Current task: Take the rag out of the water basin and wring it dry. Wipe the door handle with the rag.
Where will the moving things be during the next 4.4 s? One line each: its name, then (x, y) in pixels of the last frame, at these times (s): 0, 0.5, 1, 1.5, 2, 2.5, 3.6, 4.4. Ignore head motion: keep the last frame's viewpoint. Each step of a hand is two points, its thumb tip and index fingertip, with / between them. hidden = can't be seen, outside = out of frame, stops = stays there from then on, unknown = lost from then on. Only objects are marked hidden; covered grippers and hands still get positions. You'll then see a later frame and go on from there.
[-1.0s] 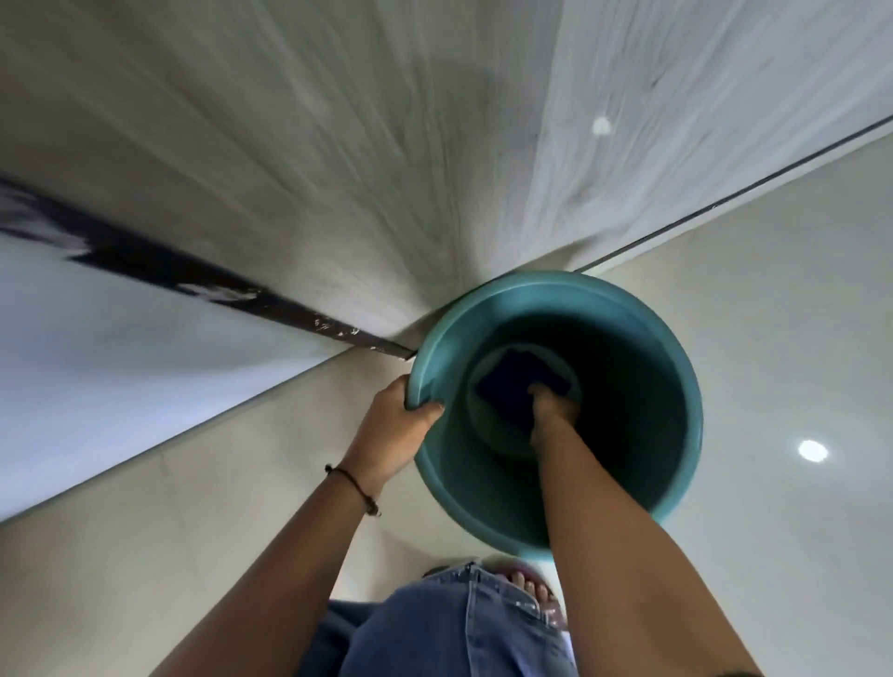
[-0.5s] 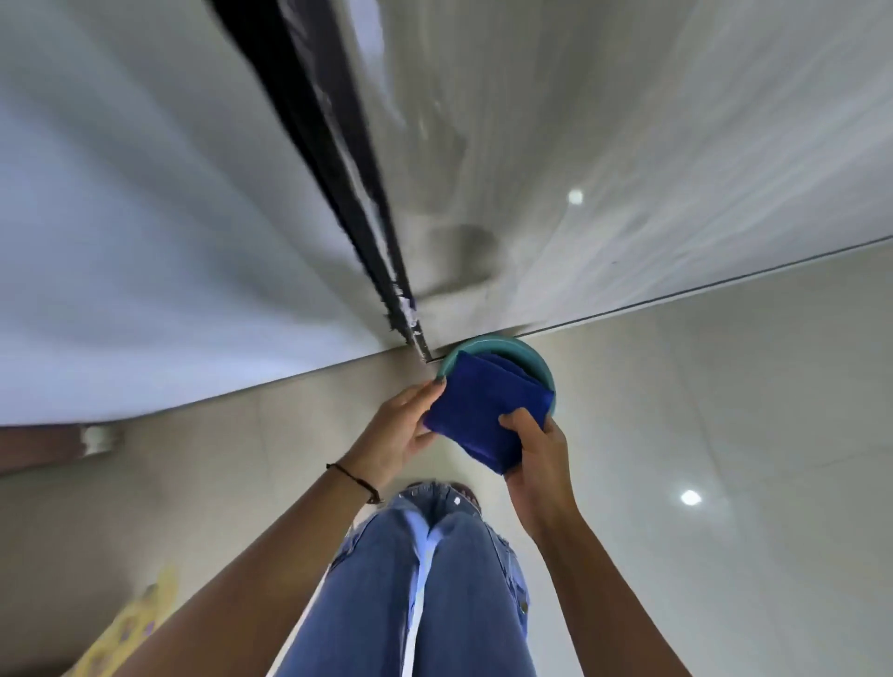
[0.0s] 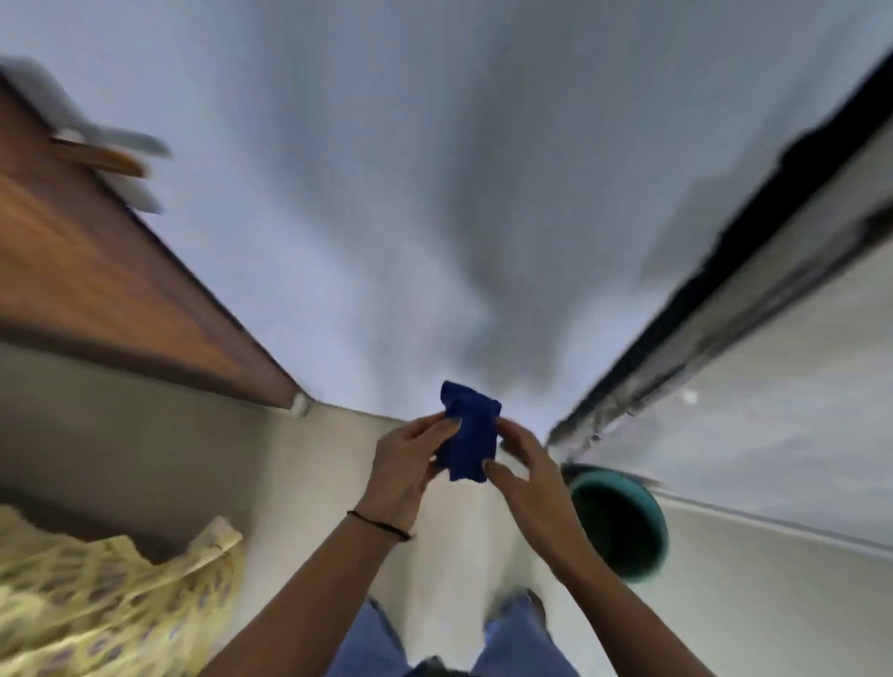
dark blue rag: (469, 431) (156, 297) (3, 127) (26, 151) (89, 172) (128, 186) (148, 182) (122, 187)
left hand: (458, 431)/(463, 422) (67, 291)/(87, 275) outside outside outside outside outside outside
right hand: (490, 460)/(496, 423) (169, 286)/(164, 290) outside/(11, 118) outside/(53, 122) (95, 171)/(101, 140) (133, 185)/(139, 155) (147, 195)/(162, 156) (117, 179)/(132, 173)

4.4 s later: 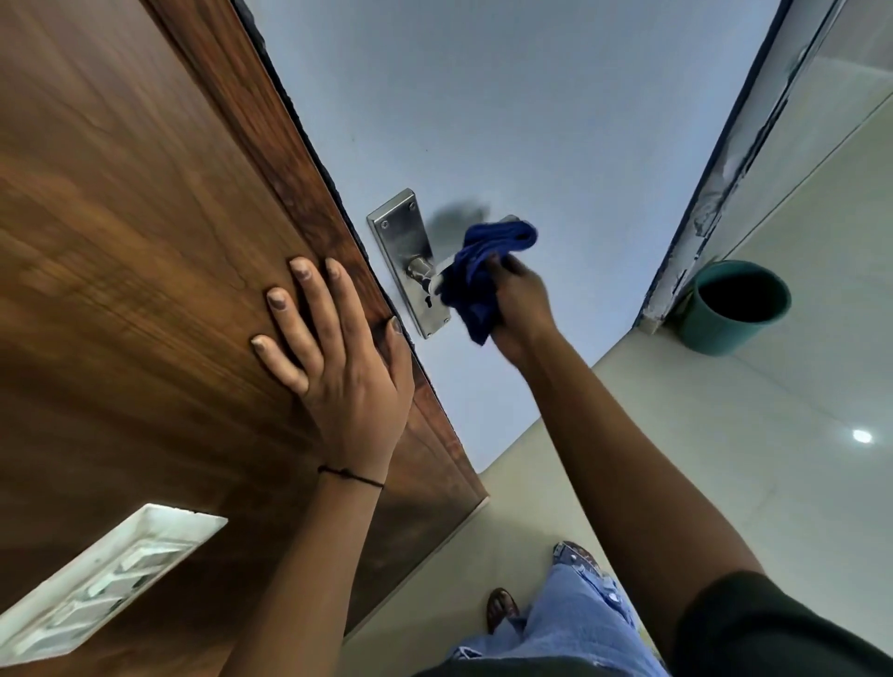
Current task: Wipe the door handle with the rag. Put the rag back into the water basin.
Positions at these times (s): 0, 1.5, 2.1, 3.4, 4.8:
dark blue rag: (481, 274) (495, 314) (492, 268) (448, 325) outside
left hand: (380, 314)/(322, 265) (384, 325)/(333, 270) (384, 330)/(344, 274) (386, 331)/(340, 271) outside
right hand: (486, 262)/(471, 258) (519, 314)/(520, 286) (507, 283)/(505, 242) (470, 330)/(446, 294) outside

